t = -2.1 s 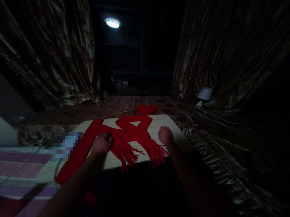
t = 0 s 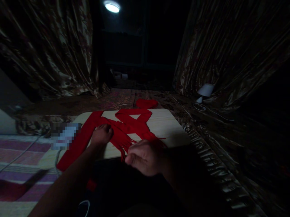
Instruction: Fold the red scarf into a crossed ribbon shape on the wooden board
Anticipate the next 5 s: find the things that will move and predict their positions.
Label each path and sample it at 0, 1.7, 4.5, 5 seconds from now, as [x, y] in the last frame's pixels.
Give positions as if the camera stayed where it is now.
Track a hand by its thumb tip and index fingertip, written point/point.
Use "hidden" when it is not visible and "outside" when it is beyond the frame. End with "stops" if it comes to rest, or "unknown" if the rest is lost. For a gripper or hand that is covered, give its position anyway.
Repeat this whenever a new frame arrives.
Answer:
red fringed scarf: [133, 127] [136, 126] [139, 124] [136, 126]
left hand: [112, 129]/[110, 128] [123, 118]/[130, 120] [111, 122]/[113, 118] [123, 124]/[126, 120]
right hand: [124, 162]/[133, 169] [133, 114]/[131, 109] unknown

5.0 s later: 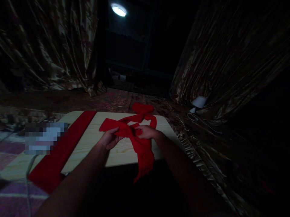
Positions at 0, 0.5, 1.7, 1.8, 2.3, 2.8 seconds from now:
red fringed scarf: [132, 131] [135, 119] [136, 119] [136, 119] stops
left hand: [118, 129]/[122, 124] [112, 125]/[116, 122] unknown
right hand: [138, 137]/[135, 132] [155, 128]/[154, 128] [153, 132]/[154, 128] [152, 134]/[154, 130] [151, 135]/[151, 130] [153, 135]/[149, 131]

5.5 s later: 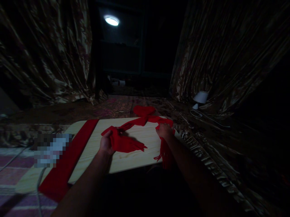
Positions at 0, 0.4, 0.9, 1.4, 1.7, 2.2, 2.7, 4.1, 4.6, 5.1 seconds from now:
red fringed scarf: [140, 121] [135, 123] [133, 127] [135, 125] [134, 124] [132, 122] [129, 122] [133, 123] [140, 121] [140, 122]
left hand: [113, 131]/[118, 127] [114, 132]/[121, 132] [109, 154]/[112, 153] [112, 144]/[108, 146] [122, 135]/[118, 133] [115, 127]/[112, 127] [109, 125]/[108, 124] [113, 126]/[115, 123] [119, 131]/[116, 125] [118, 131]/[116, 125]
right hand: [157, 129]/[159, 126] [140, 126]/[136, 117] [141, 117]/[141, 115] [144, 114]/[143, 115] [143, 113]/[142, 113] [145, 120]/[143, 119] [143, 121]/[143, 120] [148, 124]/[146, 122] [161, 130]/[162, 128] [155, 126]/[151, 123]

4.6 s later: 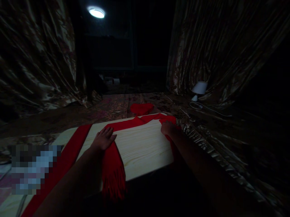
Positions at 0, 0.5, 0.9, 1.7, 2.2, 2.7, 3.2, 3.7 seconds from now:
red fringed scarf: [138, 122] [138, 122] [132, 121] [130, 121] [129, 123] [129, 123] [135, 127] [131, 146]
left hand: [115, 135]/[112, 128] [115, 135]/[112, 129] [116, 136]/[112, 128] [116, 135]/[112, 128] [116, 135]/[113, 128] [115, 134]/[112, 128] [115, 135]/[112, 129] [128, 138]/[121, 129]
right hand: [162, 128]/[162, 126] [155, 125]/[150, 121] [150, 121]/[146, 117] [151, 118]/[149, 115] [143, 125]/[142, 119] [156, 137]/[154, 128] [144, 136]/[139, 132] [144, 119]/[143, 119]

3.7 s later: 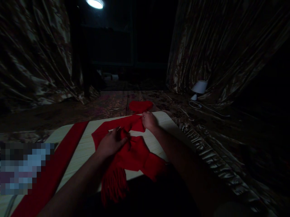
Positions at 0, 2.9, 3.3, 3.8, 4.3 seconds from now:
red fringed scarf: [129, 145] [127, 145] [125, 147] [123, 143] [124, 146]
left hand: [127, 136]/[120, 127] [110, 120]/[107, 118] [102, 127]/[98, 126] [107, 165]/[107, 156] [112, 165]/[109, 162]
right hand: [144, 117]/[142, 117] [147, 119]/[148, 119] [148, 118]/[148, 117] [118, 175]/[111, 148] [138, 160]/[129, 153]

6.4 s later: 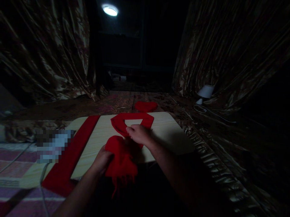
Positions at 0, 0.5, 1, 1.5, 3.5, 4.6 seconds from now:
red fringed scarf: [130, 140] [129, 142] [127, 136] [127, 136] [126, 135] [127, 140]
right hand: [125, 128]/[128, 134] [135, 130]/[129, 127] [142, 149]/[140, 143] [134, 141]/[134, 132] [148, 115]/[146, 113] [149, 114]/[150, 114]

